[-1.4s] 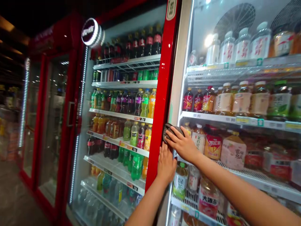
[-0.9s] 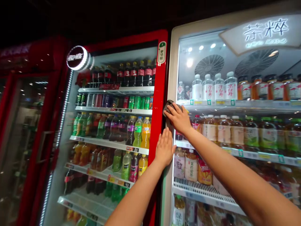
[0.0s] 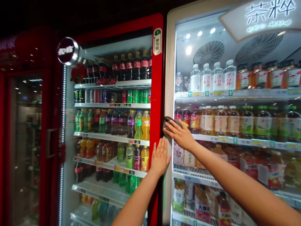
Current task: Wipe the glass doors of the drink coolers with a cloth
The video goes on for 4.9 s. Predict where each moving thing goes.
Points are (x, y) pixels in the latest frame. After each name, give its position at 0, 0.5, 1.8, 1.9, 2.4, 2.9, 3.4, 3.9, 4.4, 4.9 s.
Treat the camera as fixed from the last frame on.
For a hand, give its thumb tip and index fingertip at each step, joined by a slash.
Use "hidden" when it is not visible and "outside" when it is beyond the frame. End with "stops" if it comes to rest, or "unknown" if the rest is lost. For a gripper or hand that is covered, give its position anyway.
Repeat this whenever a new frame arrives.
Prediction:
dark gray and yellow cloth: (170, 124) (170, 120) (200, 146) (199, 145) (208, 160) hidden hidden hidden hidden hidden
silver-framed glass cooler door: (235, 132) (235, 132) (251, 153) (256, 156) outside hidden hidden hidden hidden hidden
left hand: (168, 154)/(167, 140) (166, 153)/(164, 139) (168, 150)/(165, 145) (168, 154)/(165, 148) (181, 189)/(165, 153) outside/(193, 185) unknown
right hand: (172, 133)/(164, 128) (171, 131)/(164, 126) (203, 159)/(193, 143) (202, 158)/(193, 143) (210, 191)/(195, 156) unknown

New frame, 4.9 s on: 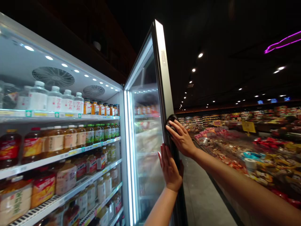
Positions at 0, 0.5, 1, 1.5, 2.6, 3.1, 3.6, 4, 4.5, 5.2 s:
dark gray and yellow cloth: (172, 123) (177, 125) (176, 110) (175, 95) (185, 93) (184, 91) (179, 102) (179, 103) (179, 106) (177, 112)
silver-framed glass cooler door: (150, 138) (154, 137) (153, 134) (155, 134) (150, 127) (152, 123) (152, 122) (150, 121) stops
left hand: (178, 159)/(167, 149) (184, 155)/(177, 144) (184, 155)/(178, 144) (182, 154)/(178, 142) (165, 135)/(164, 127) (169, 123)/(169, 117) (168, 123)/(167, 117) (165, 125)/(165, 120) stops
right hand: (171, 131)/(164, 122) (177, 133)/(170, 127) (171, 119)/(168, 120) (171, 107)/(167, 105) (182, 101)/(180, 96) (180, 96)/(178, 93) (179, 105)/(177, 102) (179, 109)/(176, 104) (177, 111)/(177, 105) (176, 115)/(175, 110)

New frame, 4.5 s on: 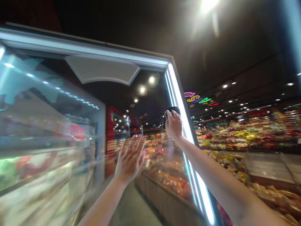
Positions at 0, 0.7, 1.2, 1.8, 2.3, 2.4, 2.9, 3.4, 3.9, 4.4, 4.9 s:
dark gray and yellow cloth: (172, 114) (166, 125) (161, 124) (166, 122) (152, 124) (155, 118) (147, 118) (138, 118) (136, 122) (127, 126) (111, 133)
silver-framed glass cooler door: (96, 148) (93, 152) (92, 155) (89, 158) (89, 164) (87, 165) (91, 169) (89, 170) (91, 170) (89, 173) (86, 173)
left hand: (142, 153)/(146, 140) (143, 156)/(146, 142) (118, 159)/(120, 145) (102, 161)/(102, 146) (102, 163)/(103, 147) (102, 163)/(102, 148) (104, 164)/(104, 147) (81, 177)/(83, 159) (64, 183)/(57, 165) (66, 184)/(63, 164) (71, 182)/(65, 163)
right hand: (169, 122)/(167, 114) (163, 131)/(160, 123) (159, 130)/(155, 123) (161, 129)/(158, 121) (149, 132)/(145, 125) (150, 123)/(148, 117) (142, 125)/(139, 117) (132, 126)/(131, 116) (129, 130)/(129, 121) (119, 132)/(120, 123) (104, 142)/(104, 133)

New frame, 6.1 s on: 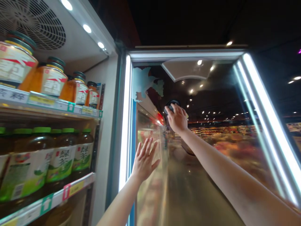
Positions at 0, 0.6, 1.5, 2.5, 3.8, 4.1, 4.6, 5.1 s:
dark gray and yellow cloth: (173, 109) (152, 113) (136, 107) (176, 120) (124, 103) (124, 112) (141, 119) (139, 136)
silver-framed glass cooler door: (194, 143) (195, 141) (188, 141) (198, 148) (186, 142) (184, 140) (191, 144) (195, 142)
left hand: (158, 159)/(157, 143) (160, 160)/(157, 144) (160, 163)/(157, 146) (146, 172)/(141, 153) (146, 175)/(140, 156) (146, 176)/(140, 156) (135, 185)/(130, 165) (136, 183)/(128, 163)
right hand: (170, 116)/(167, 109) (153, 121)/(148, 115) (134, 116)/(129, 111) (169, 127)/(170, 117) (127, 113)/(119, 105) (122, 121)/(116, 117) (138, 131)/(131, 124) (139, 151)/(131, 144)

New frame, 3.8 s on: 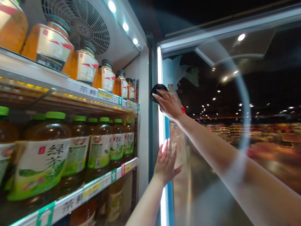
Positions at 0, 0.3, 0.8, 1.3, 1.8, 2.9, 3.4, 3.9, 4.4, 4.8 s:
dark gray and yellow cloth: (159, 94) (158, 102) (175, 109) (174, 126) (192, 127) (249, 140) (263, 126) (292, 123) outside outside
silver-framed glass cooler door: (233, 135) (230, 133) (240, 137) (248, 136) (261, 134) (251, 140) (246, 137) (247, 134) (247, 127) (245, 121)
left hand: (183, 164)/(177, 145) (183, 165)/(177, 145) (173, 171)/(168, 152) (173, 170)/(167, 150) (179, 164)/(174, 146) (199, 158)/(194, 142) (209, 157)/(207, 140) (230, 152)/(233, 134) (262, 152)/(271, 132) (286, 151)/(299, 130)
right hand: (161, 103)/(154, 95) (157, 111)/(152, 107) (172, 121)/(165, 114) (175, 141)/(167, 134) (192, 142)/(184, 132) (233, 149)/(232, 134) (243, 136)/(242, 122) (270, 133)/(266, 118) outside outside

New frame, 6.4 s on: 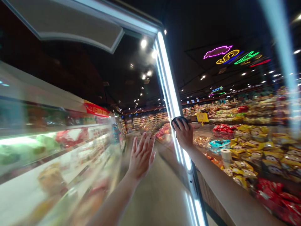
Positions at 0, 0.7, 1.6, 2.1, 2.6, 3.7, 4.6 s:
dark gray and yellow cloth: (180, 123) (181, 117) (172, 135) (171, 134) (170, 135) (153, 132) (126, 165)
silver-framed glass cooler door: (89, 122) (90, 127) (81, 130) (70, 133) (73, 141) (71, 150) (79, 151)
left hand: (154, 151)/(155, 137) (150, 153)/(150, 138) (145, 158)/(145, 142) (135, 161)/(136, 144) (126, 167)/(125, 149) (99, 181)/(91, 159) (64, 213)/(52, 185)
right hand: (178, 128)/(173, 121) (177, 124)/(174, 118) (169, 139)/(166, 130) (168, 140)/(164, 133) (164, 142)/(163, 132) (145, 143)/(144, 132) (122, 177)/(111, 170)

